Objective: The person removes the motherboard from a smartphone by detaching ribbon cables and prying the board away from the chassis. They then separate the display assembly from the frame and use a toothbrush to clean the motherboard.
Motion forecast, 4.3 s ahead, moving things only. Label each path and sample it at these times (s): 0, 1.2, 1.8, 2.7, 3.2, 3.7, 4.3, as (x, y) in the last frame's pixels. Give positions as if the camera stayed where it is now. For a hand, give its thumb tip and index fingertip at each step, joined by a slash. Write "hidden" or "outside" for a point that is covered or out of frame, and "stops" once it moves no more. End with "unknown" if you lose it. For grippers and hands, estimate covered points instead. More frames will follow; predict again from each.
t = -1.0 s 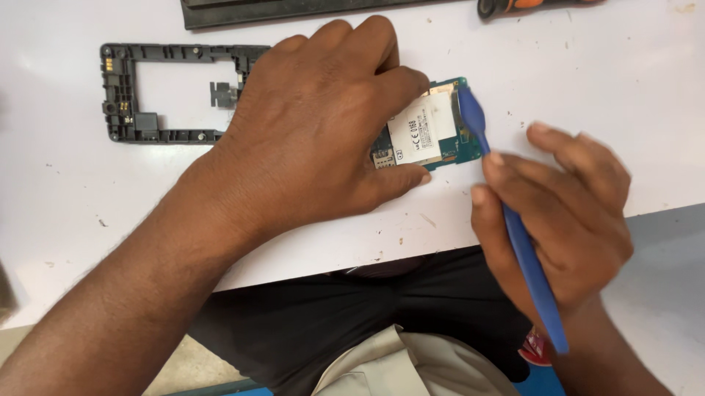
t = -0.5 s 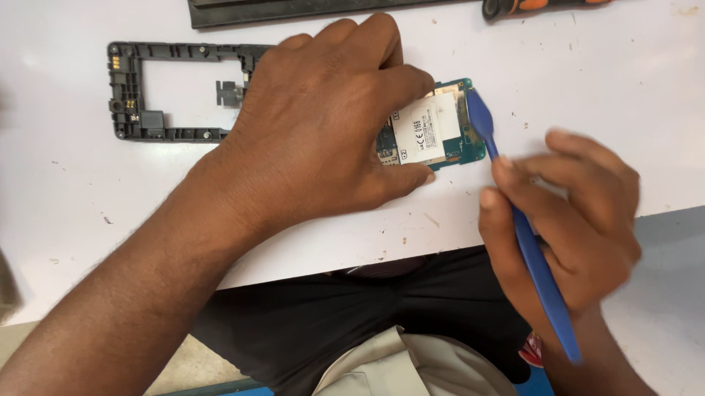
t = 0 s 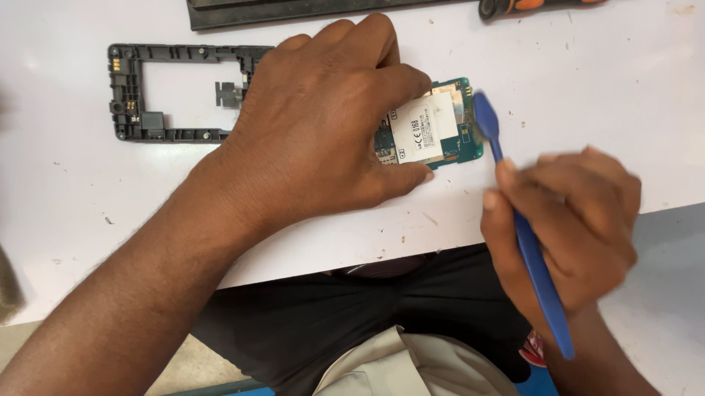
green phone motherboard with white label: (423, 125) (423, 127) (423, 127) (422, 130) (428, 137) (454, 88) (453, 100)
blue toothbrush: (523, 225) (531, 251) (523, 212) (547, 244) (619, 214) (616, 210) (604, 221)
left hand: (424, 176)/(410, 91) (422, 180)/(412, 93) (420, 179)/(411, 93) (417, 180)/(413, 93) (423, 182)/(423, 92) (442, 161)/(449, 6) (458, 178)/(477, 2)
right hand: (488, 193)/(500, 174) (491, 203)/(502, 187) (487, 169)/(495, 157) (500, 187)/(514, 175) (605, 163)/(567, 153) (595, 166)/(567, 142) (593, 196)/(607, 152)

